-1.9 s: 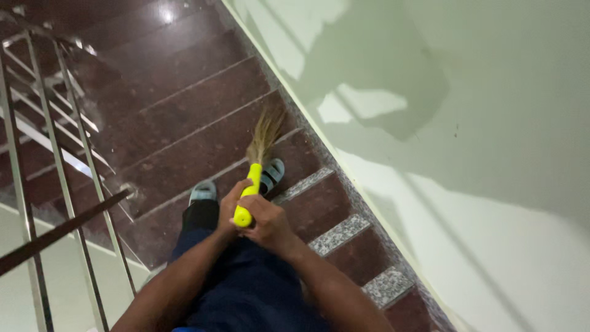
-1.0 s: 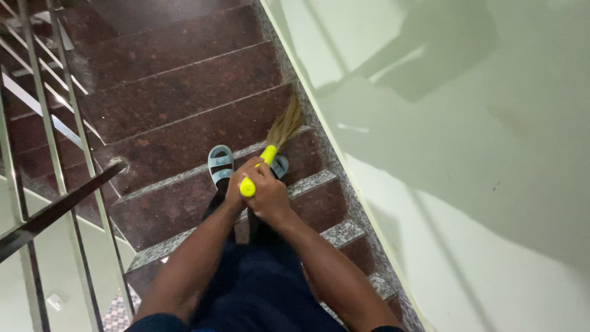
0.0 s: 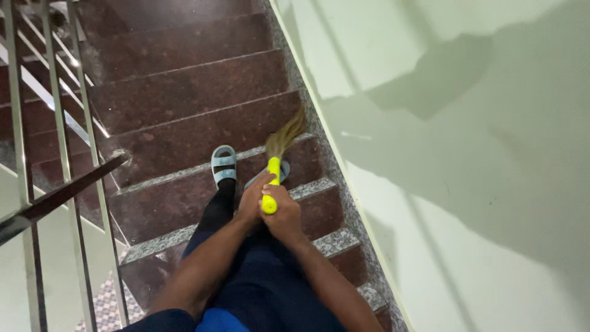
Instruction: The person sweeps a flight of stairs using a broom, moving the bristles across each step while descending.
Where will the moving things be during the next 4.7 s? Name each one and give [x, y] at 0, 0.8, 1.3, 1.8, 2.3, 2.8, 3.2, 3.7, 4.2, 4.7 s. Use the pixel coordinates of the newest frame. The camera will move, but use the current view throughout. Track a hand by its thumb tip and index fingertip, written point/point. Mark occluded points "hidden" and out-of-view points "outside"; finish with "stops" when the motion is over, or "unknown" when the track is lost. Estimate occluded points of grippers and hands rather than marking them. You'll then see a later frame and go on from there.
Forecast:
grass broom with yellow handle: [274, 162] [293, 156] [276, 179] [295, 155] [279, 169] [301, 150] [254, 161] [215, 174] [178, 188] [204, 199]
left hand: [274, 192]/[275, 175] [346, 201]/[347, 192] [332, 199]/[330, 185] [334, 175]/[334, 162] [335, 184]/[328, 167] [339, 174]/[339, 160] [299, 170]/[292, 168] [267, 174]/[258, 175] [226, 171]/[221, 177] [257, 172]/[253, 179]
right hand: [260, 204]/[263, 192] [356, 202]/[344, 209] [352, 207]/[342, 191] [345, 182]/[346, 171] [351, 195]/[327, 173] [348, 193]/[344, 184] [336, 197]/[321, 171] [269, 211]/[266, 195] [237, 206]/[225, 197] [281, 204]/[262, 190]

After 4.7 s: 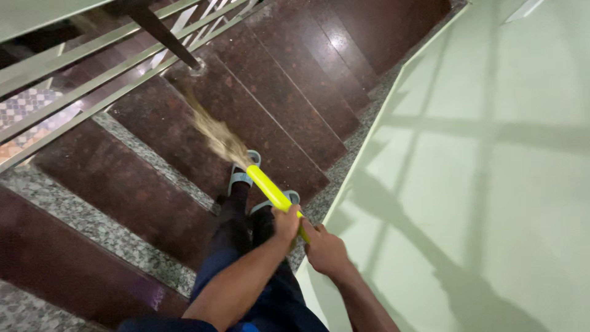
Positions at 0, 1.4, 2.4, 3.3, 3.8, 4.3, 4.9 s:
grass broom with yellow handle: [253, 171] [257, 146] [239, 138] [275, 142] [237, 151] [262, 141] [221, 132]
left hand: [297, 201]/[285, 200] [288, 196]/[264, 189] [280, 167]/[263, 166] [293, 186]/[286, 181] [281, 190]/[260, 188] [287, 180]/[282, 178] [267, 168]/[253, 167]
right hand: [308, 245]/[306, 219] [281, 227]/[297, 216] [269, 197]/[269, 191] [277, 214]/[283, 213] [277, 221]/[285, 202] [281, 206]/[287, 196] [270, 201]/[268, 175]

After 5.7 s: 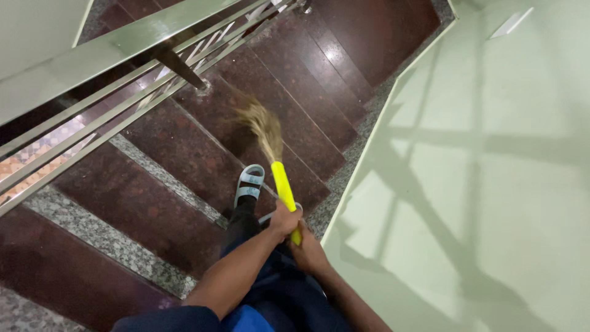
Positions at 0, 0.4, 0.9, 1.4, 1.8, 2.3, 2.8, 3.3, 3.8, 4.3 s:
grass broom with yellow handle: [277, 168] [258, 167] [334, 217] [316, 215] [350, 220] [321, 194] [299, 200] [303, 191] [297, 174] [294, 176]
left hand: [300, 210]/[285, 201] [284, 208]/[264, 198] [313, 256]/[311, 241] [306, 253]/[293, 238] [328, 256]/[317, 230] [284, 205]/[285, 192] [257, 198]/[268, 187] [262, 194]/[265, 184] [255, 184]/[259, 168] [252, 186]/[267, 175]
right hand: [291, 236]/[296, 223] [278, 233]/[278, 224] [296, 262]/[303, 252] [309, 274]/[308, 258] [327, 281]/[327, 265] [284, 198]/[285, 197] [250, 175]/[254, 183] [258, 179]/[259, 180] [255, 169]/[253, 167] [257, 168]/[258, 167]

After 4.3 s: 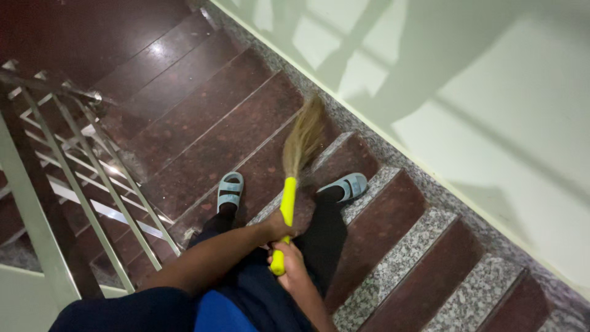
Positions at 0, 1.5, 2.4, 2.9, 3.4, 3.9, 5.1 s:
grass broom with yellow handle: [290, 184] [299, 201] [290, 206] [332, 236] [314, 248] [343, 278] [314, 239]
left hand: [297, 232]/[286, 208] [291, 251]/[284, 232] [286, 254]/[273, 234] [315, 283]/[308, 256] [294, 292]/[302, 290] [295, 303]/[318, 303] [286, 288]/[302, 283]
right hand: [276, 243]/[275, 237] [271, 268]/[282, 252] [279, 280]/[279, 268] [282, 325]/[307, 301] [274, 329]/[297, 306] [288, 320]/[300, 305] [270, 327]/[287, 294]

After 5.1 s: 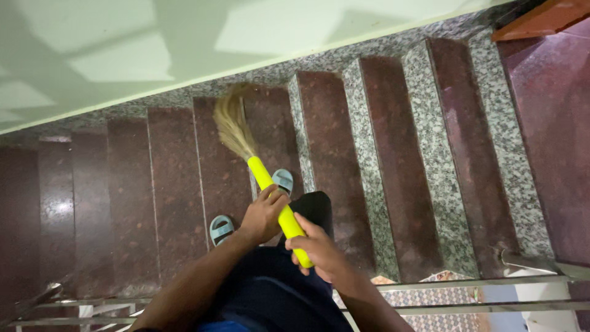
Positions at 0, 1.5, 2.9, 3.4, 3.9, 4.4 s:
grass broom with yellow handle: [259, 170] [229, 196] [185, 180] [183, 207] [168, 89] [156, 125]
left hand: [285, 218]/[288, 203] [262, 240]/[265, 223] [254, 199]/[251, 186] [241, 183]/[229, 175] [213, 91]/[195, 84] [192, 125]/[176, 120]
right hand: [287, 244]/[284, 219] [266, 238]/[261, 230] [256, 212]/[249, 192] [217, 177]/[208, 169] [211, 97]/[199, 86] [184, 134]/[174, 130]

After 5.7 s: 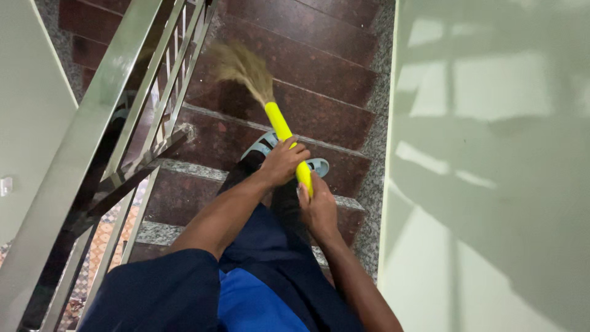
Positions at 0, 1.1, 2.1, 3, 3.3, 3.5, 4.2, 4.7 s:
grass broom with yellow handle: [274, 113] [319, 145] [334, 149] [360, 158] [362, 181] [358, 183] [401, 190] [414, 213]
left hand: [298, 168]/[306, 158] [307, 198]/[324, 181] [316, 213]/[327, 207] [330, 218]/[342, 213] [331, 222]/[347, 216] [341, 233]/[353, 228] [377, 234]/[393, 227] [371, 246]/[397, 241]
right hand: [299, 183]/[310, 168] [312, 211]/[312, 209] [311, 222]/[322, 210] [329, 226]/[335, 213] [342, 219]/[342, 213] [347, 242]/[347, 231] [390, 235]/[385, 234] [395, 250]/[389, 246]

